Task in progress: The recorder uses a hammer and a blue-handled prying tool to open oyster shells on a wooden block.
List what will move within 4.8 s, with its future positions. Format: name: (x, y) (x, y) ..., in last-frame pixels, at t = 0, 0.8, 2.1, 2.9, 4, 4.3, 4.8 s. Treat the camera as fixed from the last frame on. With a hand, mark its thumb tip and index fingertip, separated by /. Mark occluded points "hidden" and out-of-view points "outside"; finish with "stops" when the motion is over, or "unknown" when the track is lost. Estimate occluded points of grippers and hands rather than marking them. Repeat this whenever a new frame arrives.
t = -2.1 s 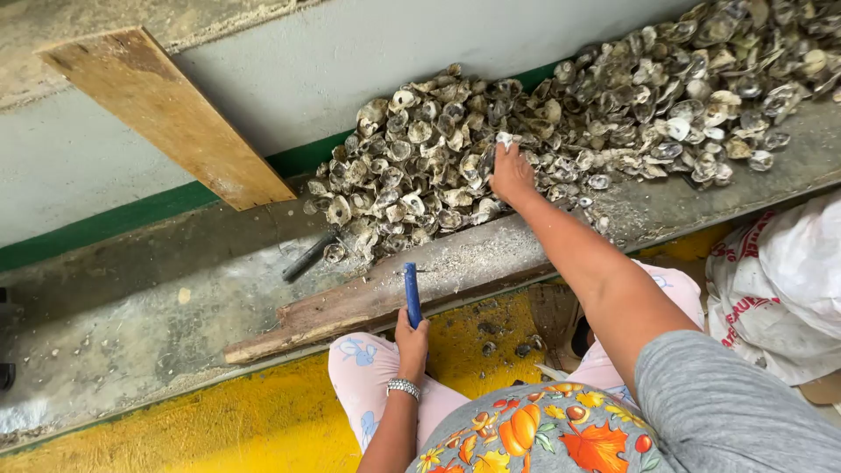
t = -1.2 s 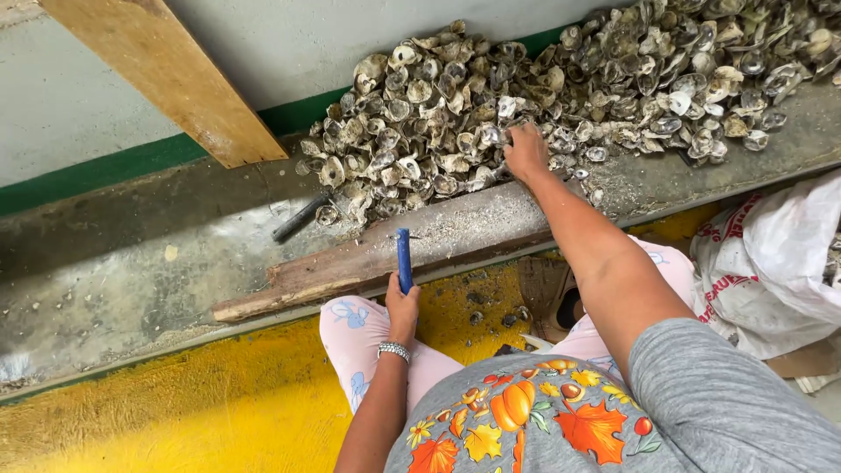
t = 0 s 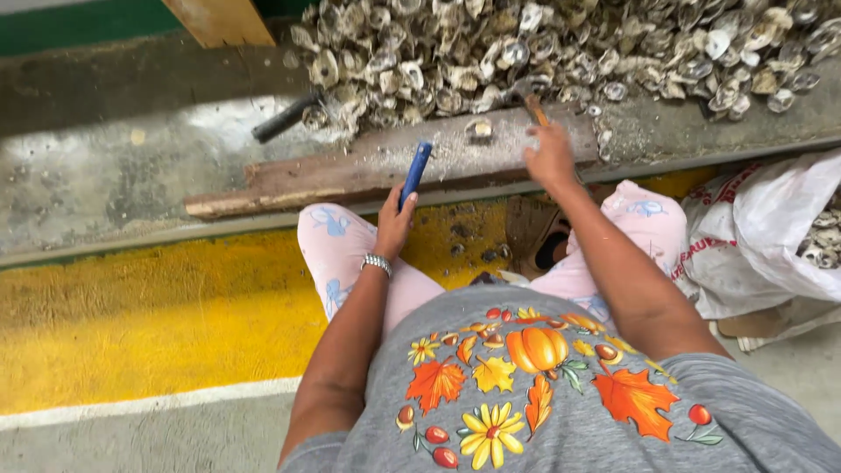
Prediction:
blue-handled prying tool: (415, 172) (453, 143) (454, 147) (460, 168) (413, 161) (412, 160) (403, 151)
hammer with orange and black handle: (536, 113) (544, 125) (500, 154) (531, 79) stops
oyster shell: (480, 130) (480, 130) hidden (487, 146) (826, 144) hidden hidden
left hand: (415, 196)/(412, 186) (447, 164)/(440, 151) (451, 167)/(438, 169) (448, 187)/(434, 177) (414, 181)/(407, 181) (410, 179)/(407, 186) (402, 169)/(405, 183)
right hand: (525, 150)/(531, 132) (546, 174)/(554, 159) (520, 173)/(530, 167) (486, 135)/(486, 130) (822, 165)/(815, 149) (719, 174)/(716, 174) (494, 120)/(491, 116)

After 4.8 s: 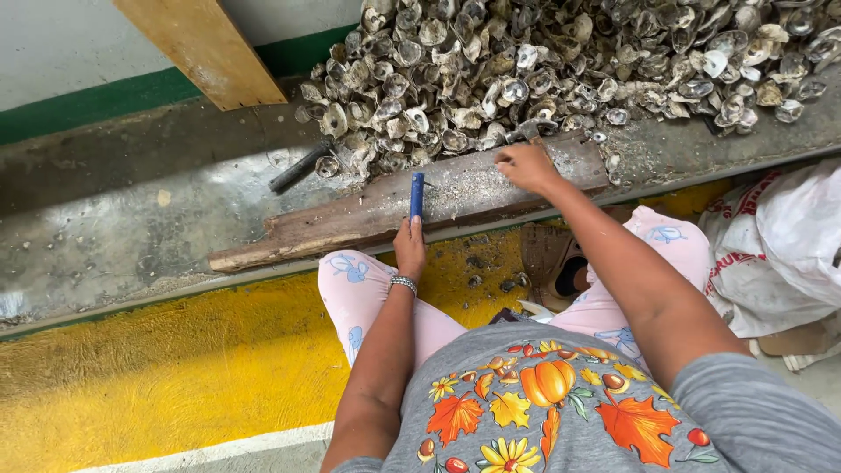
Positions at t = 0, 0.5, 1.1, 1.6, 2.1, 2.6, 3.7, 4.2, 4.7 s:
blue-handled prying tool: (417, 200) (420, 199) (417, 197) (429, 196) (464, 190) (469, 193) (469, 191) (467, 213) (453, 209)
hammer with orange and black handle: (539, 142) (539, 142) (539, 142) (539, 142) (545, 173) (536, 179) (541, 171) stops
oyster shell: hidden hidden (496, 151) (485, 186) (485, 186) (485, 186) (485, 186) (485, 186) (478, 188)
left hand: (416, 217)/(420, 229) (419, 214)/(421, 226) (418, 213)/(419, 220) (427, 215)/(425, 222) (458, 208)/(452, 210) (462, 211)/(455, 211) (464, 208)/(455, 215) (453, 227)/(443, 227) (441, 226)/(434, 227)
right hand: (502, 166)/(498, 161) (475, 129)/(465, 112) (502, 159)/(505, 150) (496, 170)/(499, 154) (537, 190)/(551, 186) (536, 198)/(544, 183) (540, 186)/(538, 189) (495, 184)/(499, 170) (476, 188)/(477, 187)

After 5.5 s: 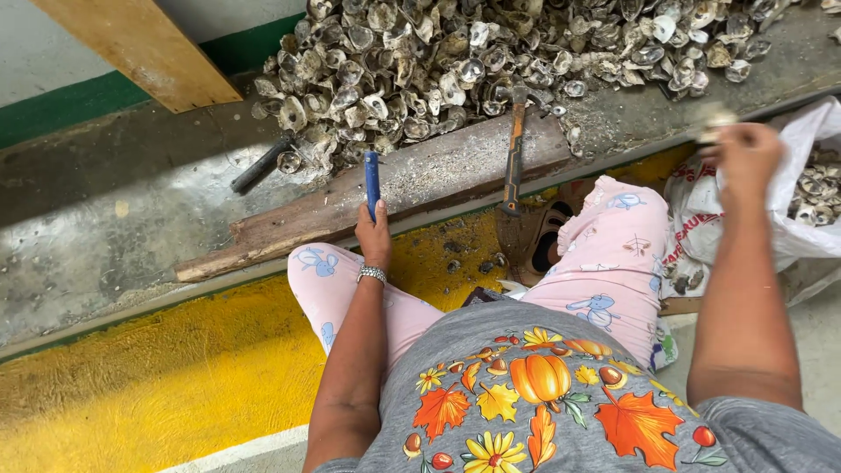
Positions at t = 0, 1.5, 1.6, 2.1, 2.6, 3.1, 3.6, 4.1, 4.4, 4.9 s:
blue-handled prying tool: (372, 183) (333, 206) (333, 206) (338, 212) (331, 219) (316, 171) (333, 183) (351, 196) (352, 200) (387, 190)
hammer with orange and black handle: (515, 147) (619, 79) (609, 93) stops
weathered wooden block: (378, 192) (378, 192) (378, 192) (384, 188) (385, 193) (385, 173) (382, 187) (379, 191) (377, 195) (374, 183)
left hand: (381, 200)/(379, 212) (362, 217)/(347, 214) (362, 217)/(346, 213) (366, 216)/(352, 210) (355, 218)/(338, 217) (342, 193)/(313, 185) (356, 212)/(327, 199) (359, 232)/(343, 214) (358, 230)/(342, 214) (404, 221)/(391, 216)
right hand: (723, 134)/(730, 128) (600, 120)/(622, 106) (596, 119)/(624, 100) (558, 119)/(564, 133) (569, 120)/(575, 143) (582, 94)/(582, 113) (576, 129)/(572, 144) (547, 163)/(566, 159) (533, 166)/(560, 149) (533, 156)/(570, 135)

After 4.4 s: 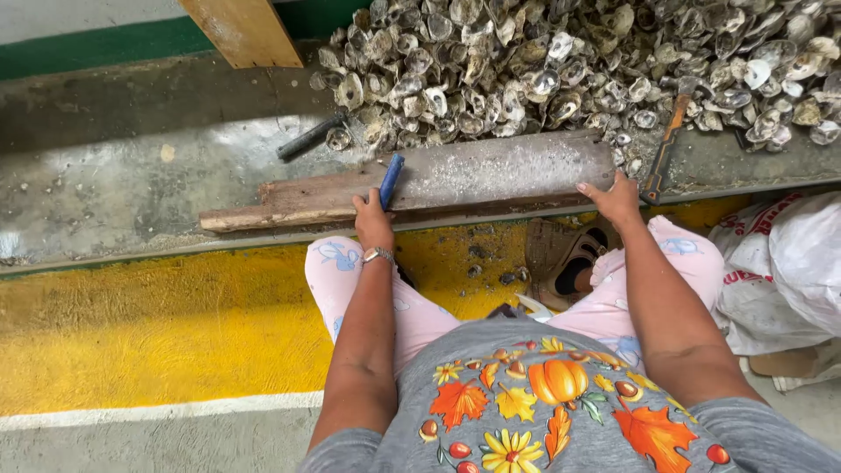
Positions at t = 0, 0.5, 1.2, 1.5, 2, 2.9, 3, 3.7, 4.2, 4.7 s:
blue-handled prying tool: (390, 181) (426, 179) (450, 182) (438, 178) (444, 173) (477, 163) (477, 162) (474, 167) (472, 188) (472, 190)
hammer with orange and black handle: (670, 135) (670, 135) (670, 135) (670, 135) (675, 128) (566, 159) (560, 157) (625, 129) stops
oyster shell: hidden hidden (536, 85) (532, 106) (516, 177) (516, 177) (516, 177) (516, 177) (516, 177) (532, 205)
left hand: (389, 212)/(378, 193) (436, 213)/(424, 206) (451, 204)/(441, 191) (442, 198)/(433, 190) (440, 197)/(438, 188) (471, 183)/(462, 174) (471, 184)/(461, 174) (468, 187)/(464, 182) (464, 212)/(458, 200) (461, 216)/(458, 202)
right hand: (578, 186)/(609, 175) (579, 176)/(621, 162) (517, 108)/(534, 102) (529, 130)/(526, 129) (642, 181)/(663, 183) (578, 219)/(586, 203) (573, 223)/(581, 203) (599, 170)/(592, 175) (557, 167)/(576, 152) (530, 188)/(533, 179)

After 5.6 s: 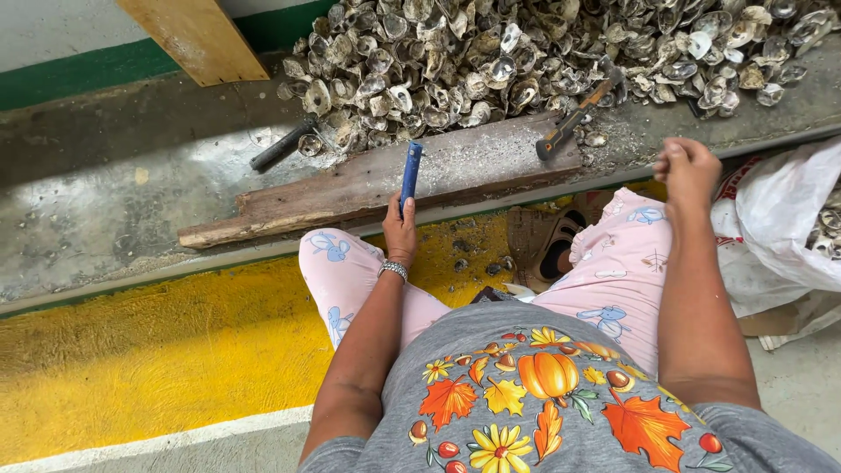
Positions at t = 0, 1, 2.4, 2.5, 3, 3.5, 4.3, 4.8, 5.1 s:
blue-handled prying tool: (410, 175) (411, 171) (414, 168) (419, 169) (423, 172) (435, 168) (440, 169) (435, 167) (443, 180)
hammer with orange and black handle: (578, 114) (578, 114) (578, 114) (578, 114) (590, 112) (602, 103) (491, 181) (505, 158) (530, 134)
oyster shell: hidden outside (468, 66) (466, 105) (458, 156) stops
left hand: (410, 198)/(405, 193) (417, 188)/(407, 186) (419, 188)/(410, 185) (421, 189)/(412, 185) (422, 192)/(415, 186) (432, 187)/(424, 182) (434, 191)/(423, 191) (431, 188)/(422, 189) (434, 201)/(424, 195)
right hand: (666, 147)/(662, 143) (519, 35)/(537, 11) (487, 118)/(482, 106) (479, 144)/(473, 132) (565, 130)/(589, 123) (577, 160)/(586, 150) (514, 216)/(525, 203) (513, 197)/(518, 198) (519, 161)/(529, 168)

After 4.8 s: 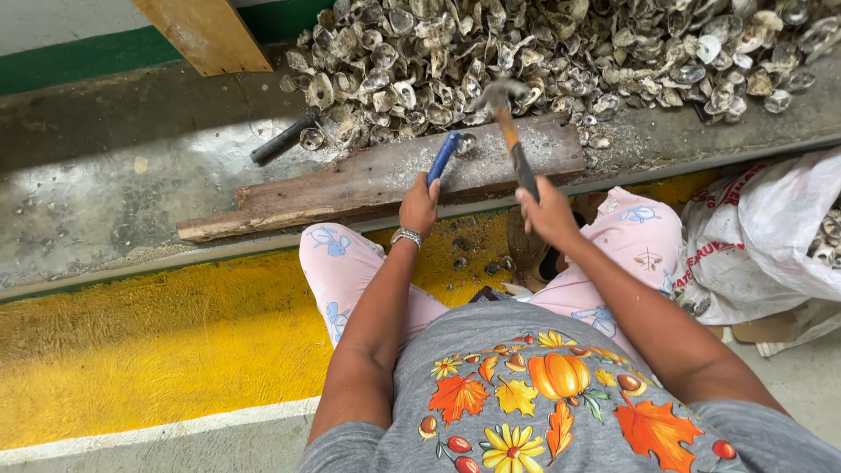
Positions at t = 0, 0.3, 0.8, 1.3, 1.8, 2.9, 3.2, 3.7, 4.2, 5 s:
blue-handled prying tool: (442, 159) (450, 173) (453, 179) (427, 169) (408, 172) (409, 159) (410, 160) (421, 167) (443, 171) (444, 171)
hammer with orange and black handle: (516, 148) (541, 126) (534, 122) (534, 122) (534, 122) (534, 122) (534, 122) (534, 122) (534, 138) (497, 178)
oyster shell: (464, 143) (464, 143) (464, 143) (508, 165) hidden hidden hidden hidden hidden hidden
oyster shell: hidden hidden hidden hidden hidden hidden (495, 12) (465, 155) stops
left hand: (437, 181)/(428, 181) (440, 193)/(430, 187) (443, 200)/(434, 195) (425, 192)/(418, 187) (409, 191)/(403, 191) (409, 175)/(403, 175) (409, 176)/(405, 177) (418, 186)/(412, 183) (436, 188)/(428, 186) (437, 191)/(427, 185)
right hand: (519, 191)/(525, 193) (526, 156)/(535, 164) (501, 160)/(518, 143) (515, 170)/(514, 161) (752, 170)/(751, 172) (474, 9)/outside (489, 29)/(487, 24) (509, 156)/(517, 141) (527, 165)/(533, 166) (517, 218)/(528, 200)

